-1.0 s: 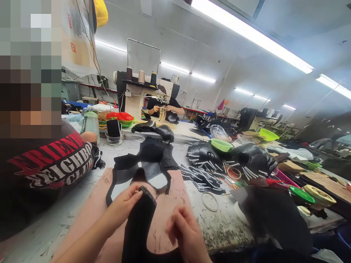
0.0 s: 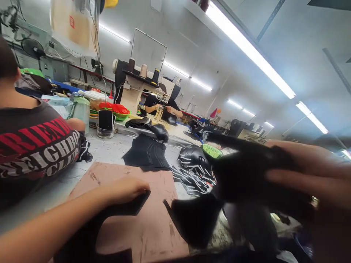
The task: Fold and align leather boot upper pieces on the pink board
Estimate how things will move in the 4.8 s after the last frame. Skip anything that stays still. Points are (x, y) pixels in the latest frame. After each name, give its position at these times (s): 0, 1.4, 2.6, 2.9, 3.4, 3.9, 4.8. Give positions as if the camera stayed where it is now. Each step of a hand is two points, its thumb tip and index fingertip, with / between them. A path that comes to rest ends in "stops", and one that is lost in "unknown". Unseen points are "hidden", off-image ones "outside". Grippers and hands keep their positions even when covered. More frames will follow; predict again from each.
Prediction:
black leather U-shaped vamp piece: (88, 235) (110, 230) (108, 236) (109, 234) (108, 235) (109, 228) outside
black boot quarter piece with white patches: (236, 183) (162, 240) (157, 228) (158, 227) (158, 231) (158, 235) (174, 237)
left hand: (146, 191)/(150, 197) (137, 251)/(143, 235) (128, 262)/(148, 247) (135, 262)/(150, 245) outside/(153, 245) (146, 254)/(153, 232) (155, 200)/(156, 196)
right hand: (266, 174)/(260, 161) (165, 217)/(165, 204) (166, 215)/(167, 208) (167, 212)/(167, 208) (166, 213)/(166, 208) (166, 213)/(165, 207) (174, 199)/(173, 193)

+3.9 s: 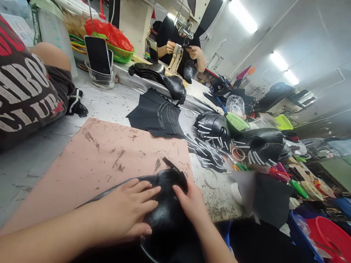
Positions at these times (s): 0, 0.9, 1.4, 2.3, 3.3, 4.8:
black leather U-shaped vamp piece: (107, 197) outside (65, 144) (80, 180) (11, 213) (50, 193)
black boot quarter piece with white patches: (167, 216) (190, 232) (192, 231) (152, 195) (163, 216) (169, 218)
left hand: (151, 229)/(159, 204) (167, 184)/(167, 173) outside (149, 162)/(141, 175) (110, 246)/(117, 236) outside/(133, 223)
right hand: (175, 185)/(173, 178) (197, 187)/(193, 175) (225, 260)/outside (134, 124)/(140, 135) (168, 259)/(164, 196) (168, 231)/(171, 203)

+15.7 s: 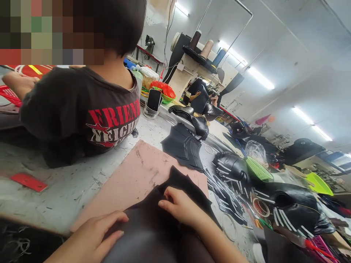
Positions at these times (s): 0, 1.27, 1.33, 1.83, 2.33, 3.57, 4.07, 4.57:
black leather U-shaped vamp piece: hidden hidden hidden hidden hidden (134, 215) (151, 261) (146, 228)
dark brown leather lining piece: (154, 230) (163, 230) (164, 230) (160, 231) (159, 230) (168, 196) (158, 200) (166, 190)
left hand: (122, 227)/(129, 221) (125, 234)/(128, 227) (125, 234)/(127, 228) (125, 228)/(127, 229) (119, 226)/(117, 243) (136, 186)/(148, 178) unknown
right hand: (159, 204)/(166, 204) (163, 200)/(170, 196) (163, 199)/(170, 197) (164, 200)/(171, 198) (162, 199)/(170, 196) (192, 217)/(189, 204) (192, 254)/(190, 256) (200, 213)/(195, 202)

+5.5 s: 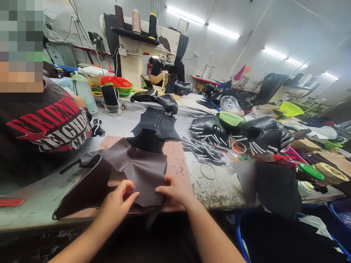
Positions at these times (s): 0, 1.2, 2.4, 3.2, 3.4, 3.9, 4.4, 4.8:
black leather U-shaped vamp piece: (85, 194) (85, 194) (85, 194) (85, 194) (85, 194) (90, 214) (116, 220) (118, 221)
black boot quarter piece with white patches: (147, 142) (147, 142) (147, 142) (147, 142) (147, 142) (144, 155) (140, 153) (138, 150)
dark brown leather lining piece: (134, 167) (135, 167) (131, 165) (130, 168) (127, 165) (132, 175) (134, 178) (136, 174)
left hand: (138, 192)/(133, 195) (133, 213)/(158, 195) (160, 208)/(166, 186) (143, 246)/(162, 226) (136, 221)/(146, 219) (117, 175)/(127, 172) (117, 199)/(129, 178) (119, 199)/(135, 183)
right hand: (157, 191)/(161, 187) (164, 182)/(160, 177) (158, 172)/(150, 164) (146, 180)/(148, 167) (139, 183)/(140, 173) (130, 224)/(134, 193) (160, 199)/(154, 191) (142, 189)/(136, 186)

